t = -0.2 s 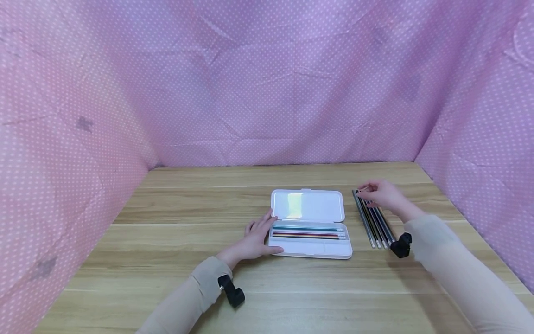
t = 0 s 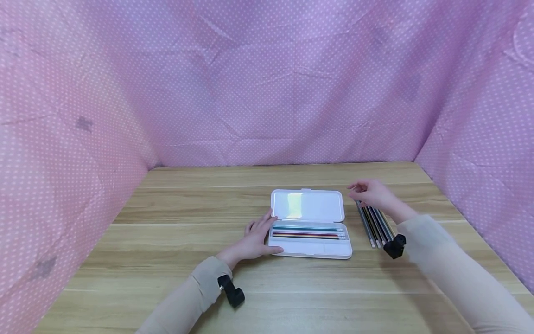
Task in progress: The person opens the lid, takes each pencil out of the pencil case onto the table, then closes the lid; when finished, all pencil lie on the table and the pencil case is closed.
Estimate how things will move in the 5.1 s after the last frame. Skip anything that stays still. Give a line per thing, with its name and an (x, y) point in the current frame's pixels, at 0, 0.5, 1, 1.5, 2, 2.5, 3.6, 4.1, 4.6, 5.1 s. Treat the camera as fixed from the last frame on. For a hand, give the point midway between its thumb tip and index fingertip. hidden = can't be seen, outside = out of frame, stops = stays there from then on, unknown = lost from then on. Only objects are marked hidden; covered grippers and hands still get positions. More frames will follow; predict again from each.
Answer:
teal pencil: (309, 229) (309, 229) (309, 229) (309, 229) (306, 229) (306, 232) (306, 233) (308, 229) (310, 213) (318, 203)
right hand: (347, 193) (321, 202) (304, 218) (303, 231) (304, 234) (305, 237) (302, 237) (301, 233) (304, 213) (311, 199)

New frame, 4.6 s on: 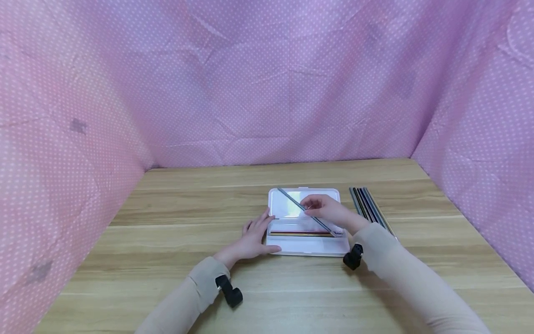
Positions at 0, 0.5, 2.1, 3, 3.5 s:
teal pencil: (307, 212) (315, 201) hidden (392, 211) (389, 214)
right hand: (301, 212) (308, 197) unknown

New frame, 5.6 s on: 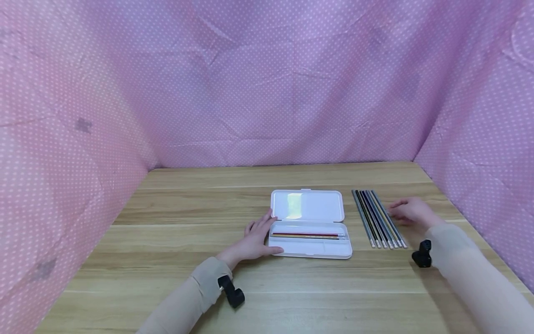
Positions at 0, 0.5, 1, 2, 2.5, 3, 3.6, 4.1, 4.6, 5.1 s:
red pencil: (309, 234) (309, 234) (309, 234) (309, 234) (306, 234) (307, 235) (307, 235) (307, 227) (310, 212) (325, 209)
right hand: (391, 213) (376, 199) (340, 202) (299, 234) (300, 238) (299, 241) (299, 240) (298, 231) (303, 210) (317, 205)

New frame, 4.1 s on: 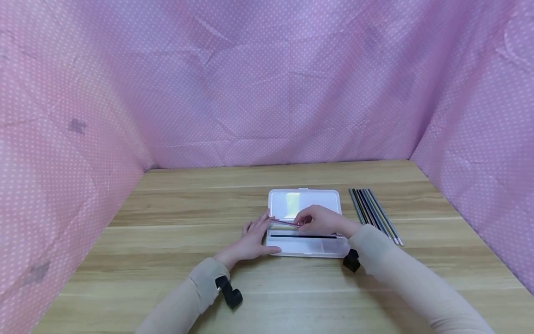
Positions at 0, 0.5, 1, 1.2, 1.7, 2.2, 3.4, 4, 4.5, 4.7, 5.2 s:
red pencil: (305, 226) (308, 212) (322, 209) (331, 210) (351, 210) (371, 210) (397, 211) (395, 215) (392, 216) stops
right hand: (295, 231) (300, 210) (315, 204) (323, 204) (341, 203) (361, 200) (390, 204) (390, 210) stops

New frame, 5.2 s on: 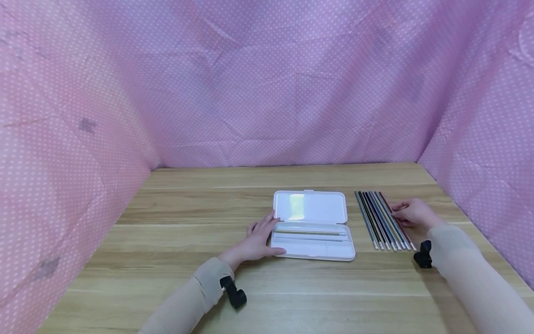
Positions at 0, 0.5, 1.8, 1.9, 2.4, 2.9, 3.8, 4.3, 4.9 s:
right hand: (393, 215) (394, 215) (342, 206) (334, 209) (305, 223) (303, 236) stops

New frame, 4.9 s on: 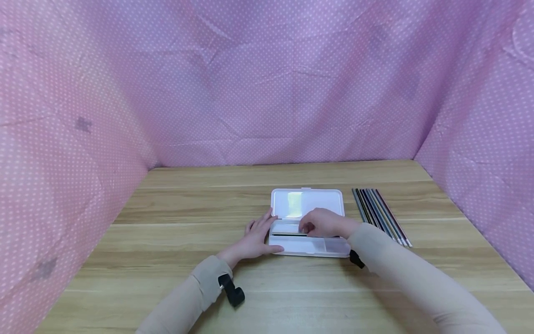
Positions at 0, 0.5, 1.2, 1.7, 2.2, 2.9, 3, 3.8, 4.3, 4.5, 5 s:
yellow pencil: (305, 234) (305, 235) (305, 233) (310, 222) (317, 217) (348, 217) (351, 217) (395, 206) (406, 215) (405, 216) (402, 218)
right hand: (303, 237) (302, 238) (302, 235) (304, 223) (310, 215) (344, 210) (345, 211) (390, 203) (403, 209) stops

